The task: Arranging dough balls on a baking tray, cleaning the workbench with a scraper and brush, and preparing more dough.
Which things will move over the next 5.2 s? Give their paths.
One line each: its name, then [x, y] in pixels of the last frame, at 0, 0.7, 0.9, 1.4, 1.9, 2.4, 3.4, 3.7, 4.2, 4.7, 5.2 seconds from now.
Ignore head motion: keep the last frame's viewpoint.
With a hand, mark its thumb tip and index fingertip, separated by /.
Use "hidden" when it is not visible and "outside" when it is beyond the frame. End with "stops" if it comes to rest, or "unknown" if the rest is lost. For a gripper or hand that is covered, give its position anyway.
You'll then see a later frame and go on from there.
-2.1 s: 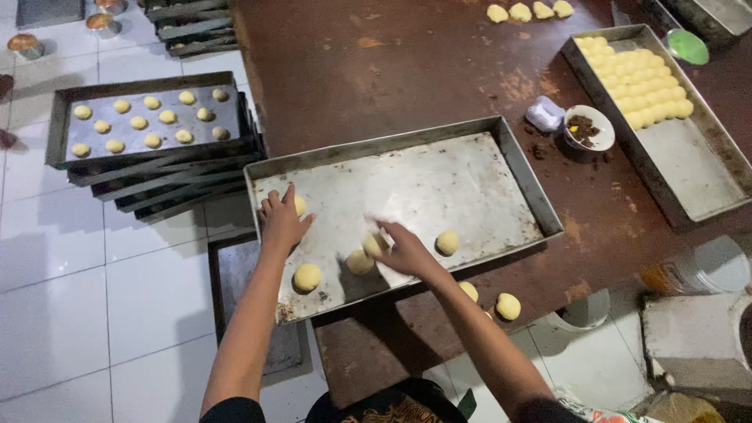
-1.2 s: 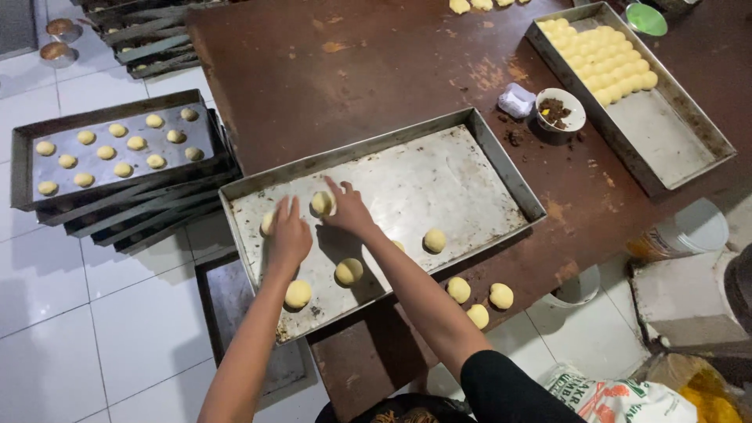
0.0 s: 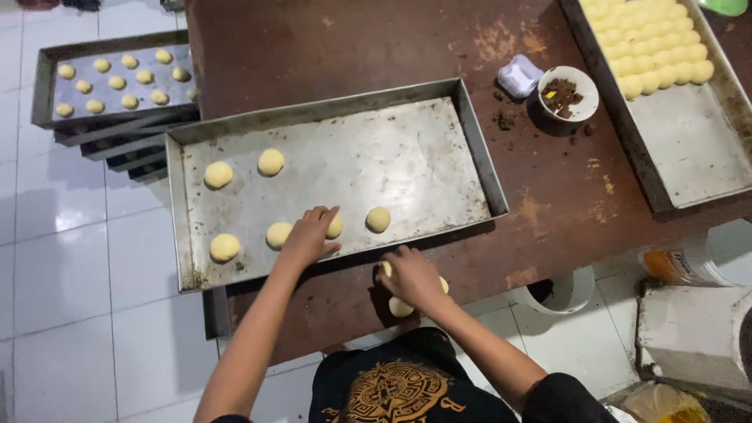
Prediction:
yellow dough ball: [378, 220] [387, 221] [391, 212] [409, 211] [399, 215] stops
yellow dough ball: [387, 270] [384, 287] [384, 287] [384, 287] [384, 287] [384, 287] [380, 276] [385, 287] [378, 278] [440, 198] [443, 200]
left hand: [337, 248]/[337, 208] [352, 257]/[346, 202] [295, 258]/[279, 219] [301, 251]/[294, 227] [298, 255]/[291, 229] [266, 256]/[254, 239] [218, 319]/[210, 318] [215, 332]/[214, 332] [215, 326]/[209, 326] [367, 276]/[366, 265] [447, 228]/[432, 205]
right hand: [381, 279]/[384, 259] [384, 228]/[381, 205] [388, 219]/[389, 199] [400, 229]/[406, 193] [356, 230]/[356, 198] [370, 228]/[373, 196] [371, 294]/[372, 266] [402, 279]/[401, 260] [375, 293]/[374, 268] [435, 211]/[437, 183] [443, 209]/[443, 179]

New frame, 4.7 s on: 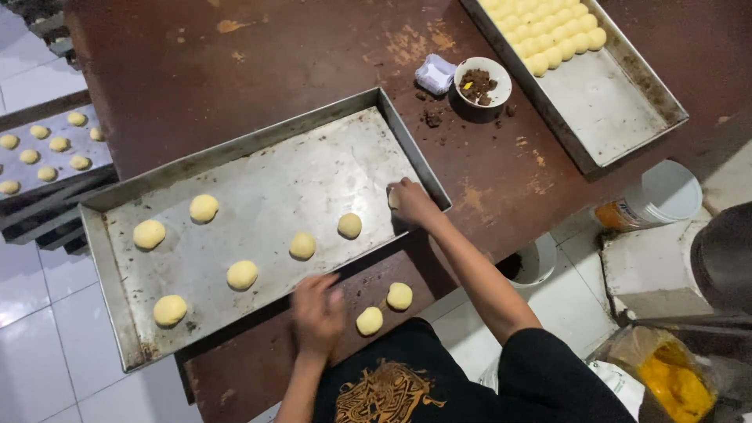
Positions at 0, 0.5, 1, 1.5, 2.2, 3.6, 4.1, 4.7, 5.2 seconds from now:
yellow dough ball: [169, 310] [169, 310] [169, 310] [169, 310] [169, 310] [178, 293] [179, 296] stops
yellow dough ball: [399, 296] [399, 296] [399, 296] [399, 296] [399, 296] [205, 251] [212, 242] [204, 246] [204, 246]
yellow dough ball: [369, 321] [369, 321] [369, 321] [369, 321] [369, 321] [369, 321] [369, 321] [337, 280] [268, 219]
left hand: [336, 290]/[333, 279] [409, 225]/[390, 206] [382, 212]/[381, 196] [398, 209]/[387, 193] [420, 222]/[404, 200] [182, 281]/[175, 266] [230, 259]/[198, 234] [172, 302]/[151, 285] [155, 382]/[137, 374]
right hand: [394, 212]/[390, 184] [402, 207]/[396, 179] [398, 212]/[392, 191] [406, 205]/[398, 183] [435, 207]/[426, 188] [213, 266]/[192, 244] [362, 280]/[369, 267] [338, 286]/[338, 258] [272, 231]/[269, 203]

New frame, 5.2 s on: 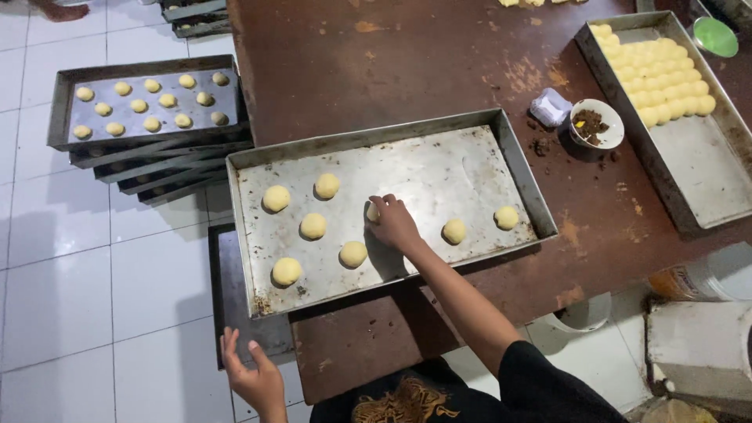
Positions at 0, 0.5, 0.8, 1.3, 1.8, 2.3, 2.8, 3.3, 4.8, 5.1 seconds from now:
large metal baking tray: [389, 209] [389, 209] [389, 209] [389, 209] [389, 209] [389, 209] [389, 204] [327, 264] [300, 286] [304, 284]
yellow dough ball: [327, 186] [327, 186] [324, 184] [333, 179] [252, 245] stops
yellow dough ball: [506, 217] [506, 217] [506, 217] [506, 217] [506, 217] [506, 217] [506, 217] [506, 217] [316, 222] [320, 234]
yellow dough ball: [374, 211] [377, 209] [379, 208] [379, 208] [379, 208] [371, 211] [294, 283] stops
left hand: [252, 342]/[237, 330] [262, 337]/[245, 326] [267, 334]/[253, 324] [259, 347]/[247, 339] [364, 273]/[348, 251] [387, 233]/[365, 210] [294, 290]/[239, 315] [223, 353]/[169, 363] [185, 410]/[147, 411] [165, 416]/[156, 397]
right hand: [367, 224]/[370, 197] [361, 233]/[365, 197] [329, 199]/[316, 168] [327, 203]/[324, 158] [481, 256]/[480, 240] [518, 242]/[540, 223] [517, 214]/[526, 201] [490, 253]/[500, 249] [297, 264]/[293, 224] [368, 244]/[377, 207]

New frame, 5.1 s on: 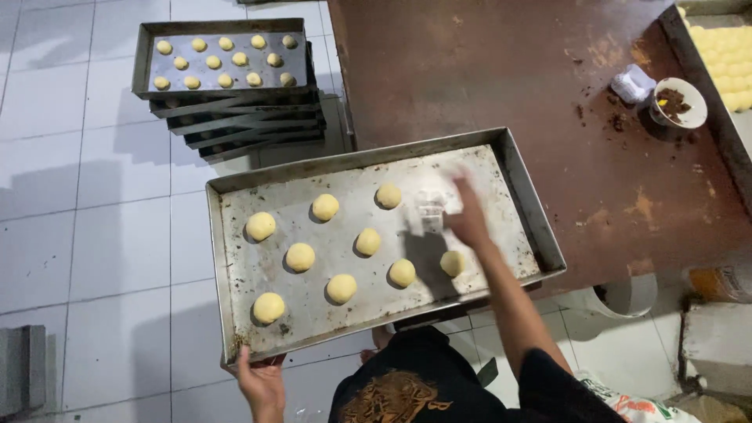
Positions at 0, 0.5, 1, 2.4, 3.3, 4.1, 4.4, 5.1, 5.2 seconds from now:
large metal baking tray: [380, 243] [384, 239] [313, 260] [101, 168] [209, 53] [219, 68] [213, 65] [204, 65] [205, 65]
left hand: [248, 347]/[237, 330] [222, 283]/[226, 272] [175, 298]/[173, 283] [11, 224]/[20, 227] [157, 100]/[158, 95] [168, 121]/[169, 122] [166, 120]/[168, 120] [162, 126]/[160, 126] [164, 127]/[163, 127]
right hand: [440, 214]/[454, 178] [551, 214]/[563, 229] [492, 225]/[506, 236] [259, 140]/[270, 145] [315, 81]/[317, 85] [313, 119]/[312, 130] [309, 117]/[308, 124] [300, 115]/[308, 119] [301, 114]/[310, 120]

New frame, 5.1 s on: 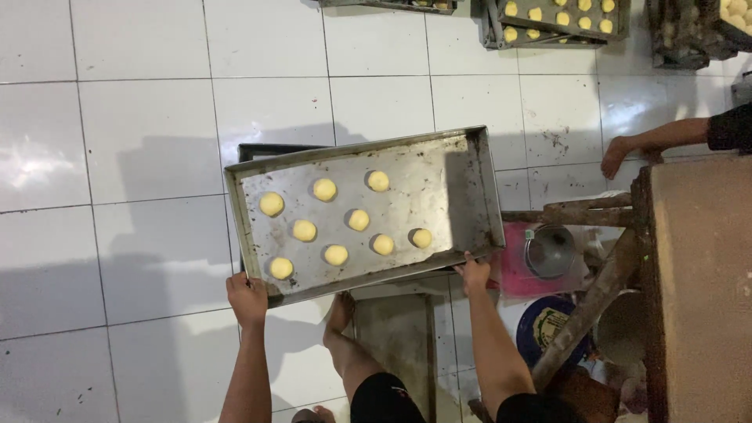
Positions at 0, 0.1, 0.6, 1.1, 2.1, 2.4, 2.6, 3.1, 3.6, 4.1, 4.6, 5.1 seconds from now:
large metal baking tray: [365, 215] [368, 215] [377, 230] [391, 238] [391, 238] [391, 238] [391, 238] hidden hidden hidden hidden hidden
left hand: [252, 278]/[247, 276] [254, 276]/[250, 271] [264, 302]/[256, 298] [259, 329]/[264, 319] outside outside outside outside outside outside outside outside
right hand: [466, 251]/[469, 248] [468, 251]/[473, 251] [447, 273]/[458, 273] [411, 358]/[411, 350] outside outside outside outside outside outside outside outside

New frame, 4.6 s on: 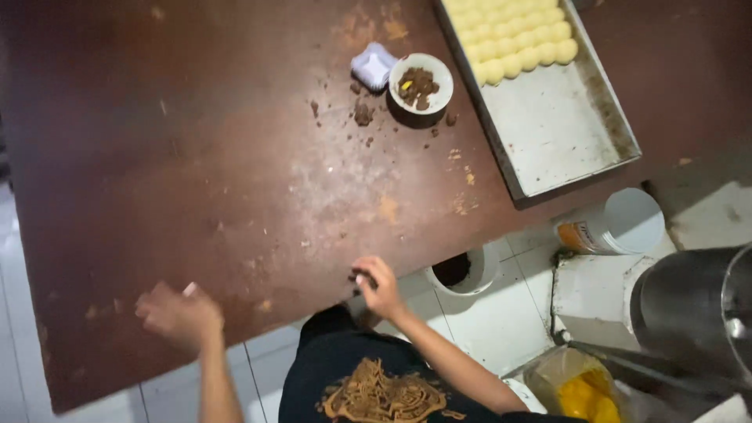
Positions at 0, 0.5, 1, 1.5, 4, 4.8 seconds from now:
left hand: [194, 288]/[159, 286] [177, 286]/[135, 286] [302, 224]/[291, 205] [283, 206]/[258, 187] unknown
right hand: [358, 283]/[353, 273] [356, 248]/[350, 241] [327, 227]/[321, 222] [327, 218]/[313, 198] unknown

